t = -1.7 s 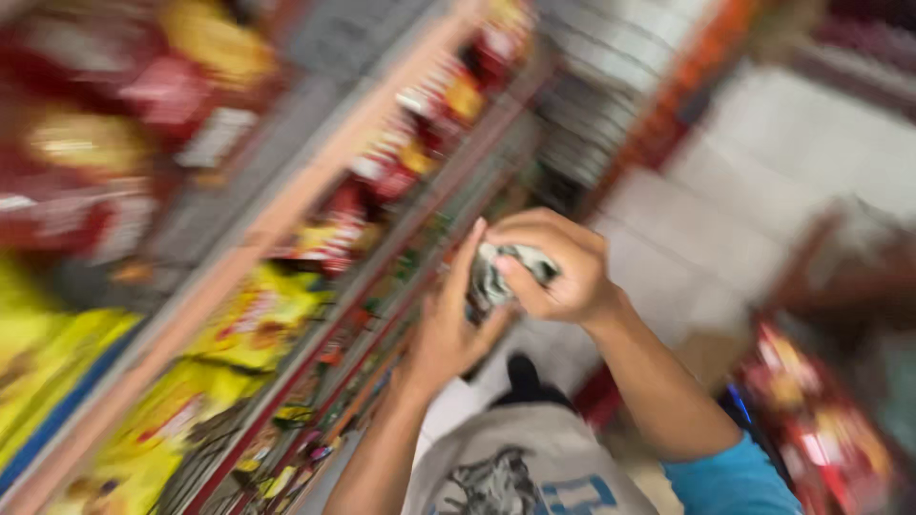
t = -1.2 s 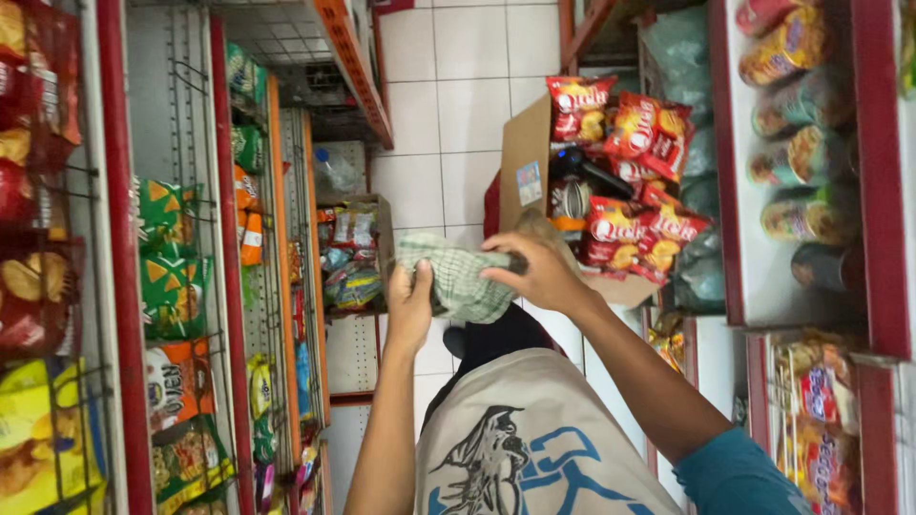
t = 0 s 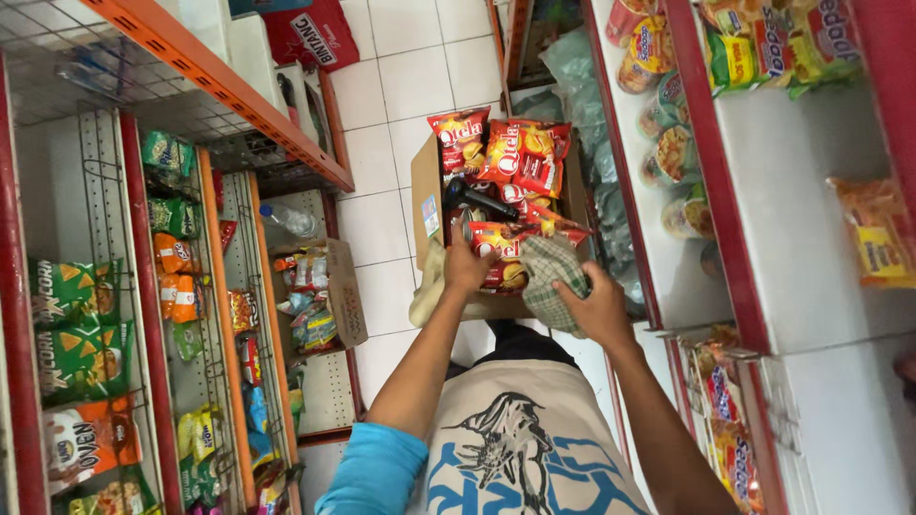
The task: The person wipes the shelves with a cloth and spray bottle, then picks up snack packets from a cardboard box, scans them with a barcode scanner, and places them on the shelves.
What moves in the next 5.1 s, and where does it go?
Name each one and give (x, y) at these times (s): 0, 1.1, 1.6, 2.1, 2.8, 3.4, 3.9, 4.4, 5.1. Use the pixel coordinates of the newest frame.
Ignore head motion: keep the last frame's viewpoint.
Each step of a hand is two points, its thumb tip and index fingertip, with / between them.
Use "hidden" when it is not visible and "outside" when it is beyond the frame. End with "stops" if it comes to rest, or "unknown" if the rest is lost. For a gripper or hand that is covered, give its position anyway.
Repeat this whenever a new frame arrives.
green checked cloth: (552, 280) (365, 328) (361, 294) (380, 293) (457, 298) stops
black barcode scanner: (475, 199) (475, 199) (475, 199) (475, 199) (475, 199) (425, 208) (444, 321) (441, 349) (420, 293)
red Qtela snack packet: (497, 255) (308, 350) (383, 334) (380, 326) (401, 295) (356, 314) (331, 351) (327, 361) (360, 355)
left hand: (498, 254)/(461, 219) (337, 320)/(324, 308) (367, 320)/(373, 300) (355, 303)/(393, 285) (399, 308)/(353, 297) (395, 324)/(336, 312) (389, 353)/(316, 346) (395, 357)/(318, 349) (387, 363)/(351, 339)
right hand: (555, 286)/(574, 281) (404, 372)/(371, 355) (418, 339)/(390, 308) (435, 341)/(399, 325) (474, 250)/(478, 220) (451, 240)/(453, 217) (459, 347)/(457, 329) (464, 366)/(463, 348) (441, 294)/(447, 272)

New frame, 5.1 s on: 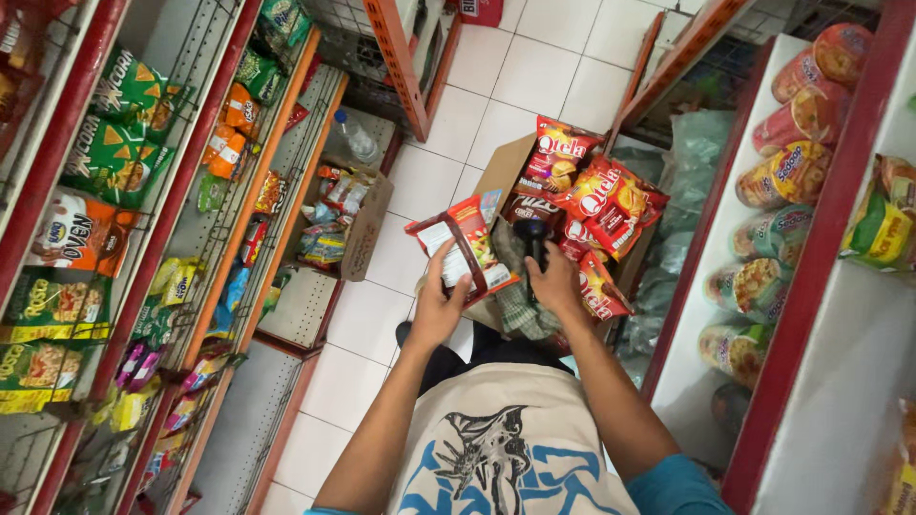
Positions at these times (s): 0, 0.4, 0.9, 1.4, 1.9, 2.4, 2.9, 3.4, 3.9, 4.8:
black barcode scanner: (532, 237) (603, 217) stops
red Qtela snack packet: (464, 250) (470, 267) (283, 247) outside outside outside outside outside outside hidden
left hand: (467, 276)/(452, 238) (467, 302)/(463, 259) (330, 291)/(269, 249) outside outside outside outside outside outside (500, 239)/(511, 213)
right hand: (527, 259)/(541, 245) (498, 271)/(496, 255) (347, 292)/(333, 252) (51, 292)/outside outside outside outside outside outside (559, 241)/(569, 237)

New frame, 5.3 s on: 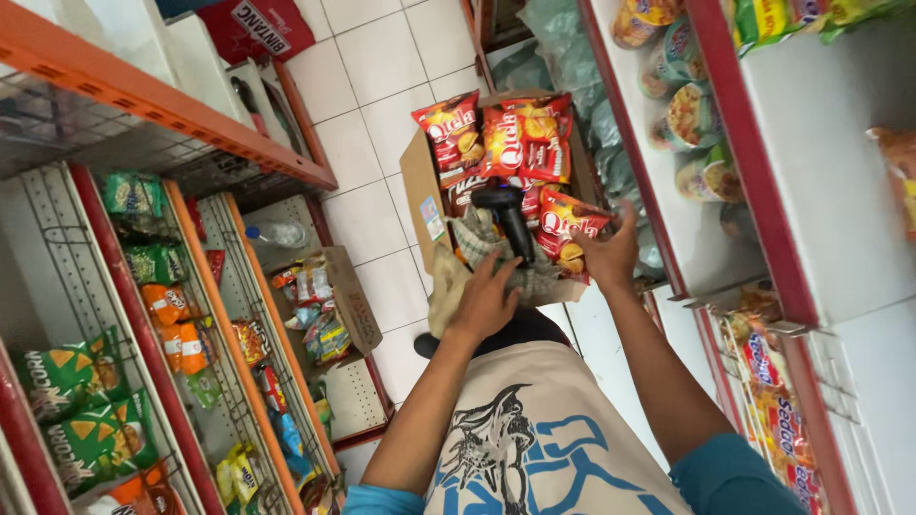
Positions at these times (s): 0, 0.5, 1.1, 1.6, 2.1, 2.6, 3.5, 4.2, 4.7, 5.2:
green checked cloth: (481, 243) (481, 243) (486, 255) (497, 277) (444, 364) (455, 332) (495, 314) (530, 300) stops
red Qtela snack packet: (570, 230) (536, 255) (442, 308) (439, 314) (421, 346) (436, 359) (437, 294) (422, 365) outside outside
left hand: (517, 290)/(517, 255) (506, 287)/(473, 244) (445, 322)/(413, 297) (443, 331)/(402, 307) (462, 378)/(401, 354) (467, 385)/(416, 357) (436, 316)/(463, 299) (424, 388)/(377, 379) outside outside
right hand: (574, 234)/(624, 203) (543, 248)/(561, 191) (495, 268)/(494, 257) (502, 280)/(507, 252) (466, 387)/(442, 389) (469, 362)/(445, 363) (502, 361)/(488, 364) (470, 376)/(456, 340) outside outside

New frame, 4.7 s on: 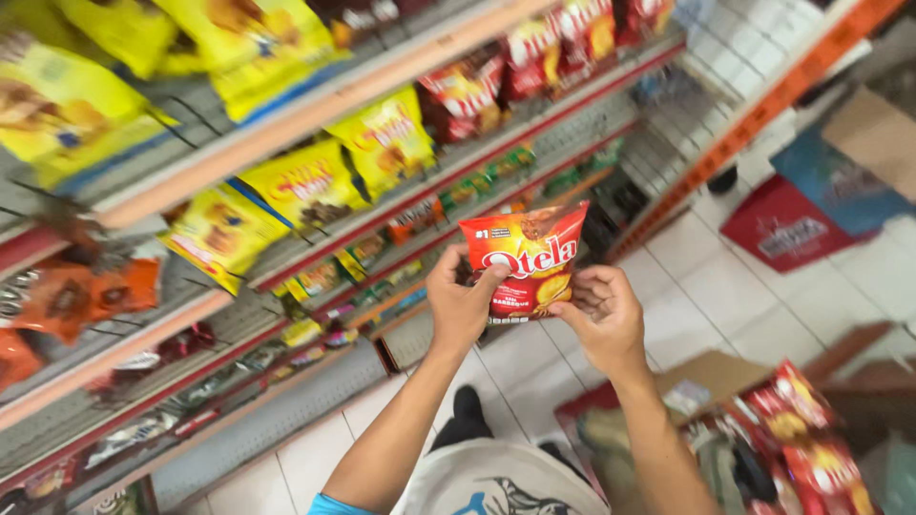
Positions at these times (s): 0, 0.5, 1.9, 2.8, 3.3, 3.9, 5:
red Qtela snack packet: (525, 263) (516, 33) outside outside outside hidden hidden
orange-red Qtela snack packet: (827, 479) (827, 479) (827, 479) (827, 479) (827, 479) (827, 479) (751, 375)
left hand: (505, 264)/(490, 252) (462, 129)/(392, 44) outside outside (653, 175)/(647, 173) (726, 388)/(760, 380) (794, 382)/(774, 347)
right hand: (553, 302)/(577, 270) (537, 101)/(560, 66) outside outside (701, 183)/(684, 185) (744, 435)/(754, 439) (760, 437)/(767, 439)

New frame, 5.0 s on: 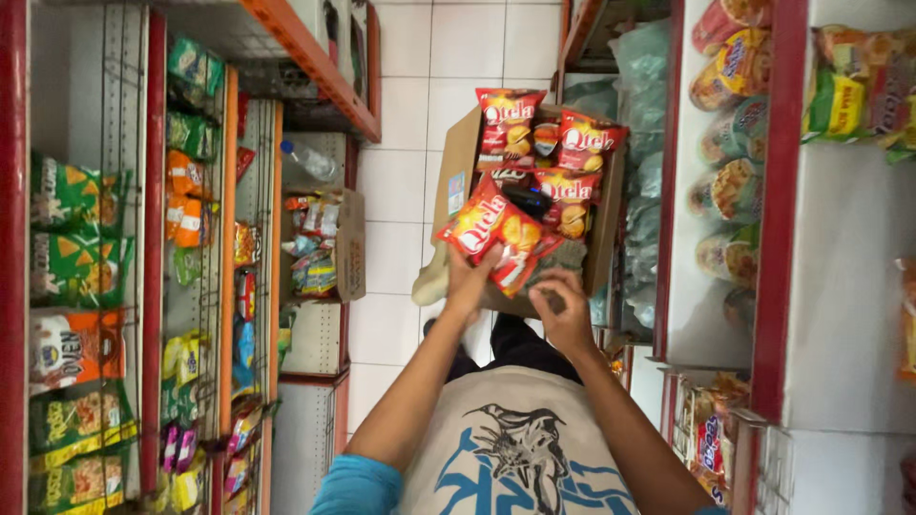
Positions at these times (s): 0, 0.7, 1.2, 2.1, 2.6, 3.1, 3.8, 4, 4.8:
green checked cloth: (561, 260) (518, 290) (404, 306) (315, 401) (271, 397) (270, 390) (464, 243) (445, 406) (445, 406)
orange-red Qtela snack packet: (497, 233) (380, 364) (262, 472) (223, 451) (202, 422) (233, 394) (372, 298) (400, 279) (378, 297)
left hand: (500, 245)/(471, 223) (451, 306)/(437, 280) (429, 346)/(425, 319) (327, 338)/(364, 314) (340, 339)/(342, 319) (348, 326)/(356, 312) (432, 286)/(421, 263) (452, 280)/(436, 259) (429, 293)/(368, 266)
right hand: (532, 295)/(537, 289) (525, 317)/(542, 289) (452, 323)/(429, 292) (386, 402)/(362, 380) (388, 379)/(366, 344) (410, 375)/(384, 356) (497, 280)/(497, 259) (521, 251)/(527, 244) (512, 249)/(525, 239)

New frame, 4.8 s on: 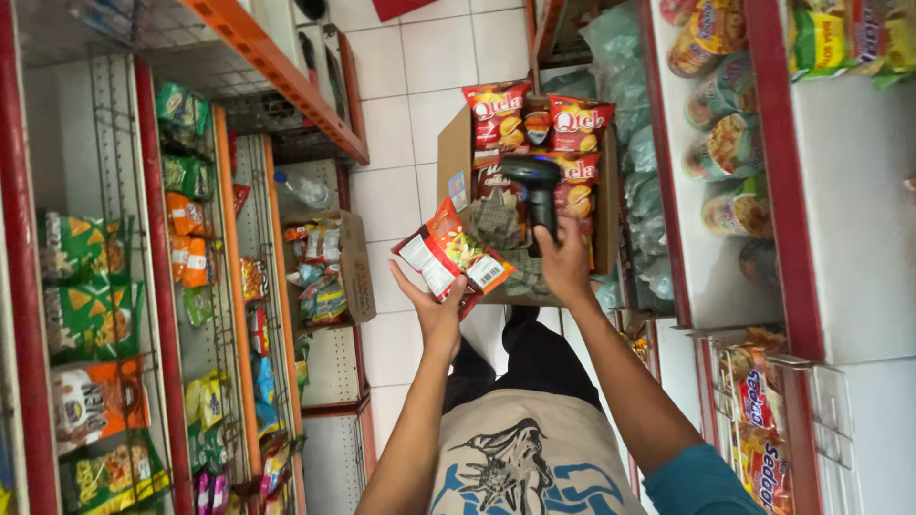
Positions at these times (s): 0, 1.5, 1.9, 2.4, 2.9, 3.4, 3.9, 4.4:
black barcode scanner: (535, 189) (478, 366) (450, 423) (443, 421) (340, 374) (77, 374) outside outside
orange-red Qtela snack packet: (452, 259) (342, 404) (323, 406) (326, 410) (254, 431) outside outside outside
left hand: (462, 281)/(396, 262) (379, 426)/(299, 403) (369, 428)/(288, 410) (377, 431)/(293, 415) (268, 495)/(213, 498) outside outside outside
right hand: (536, 231)/(547, 220) (457, 395)/(464, 373) (445, 454)/(455, 433) (429, 446)/(433, 420) (318, 428)/(312, 376) (38, 417)/outside outside outside

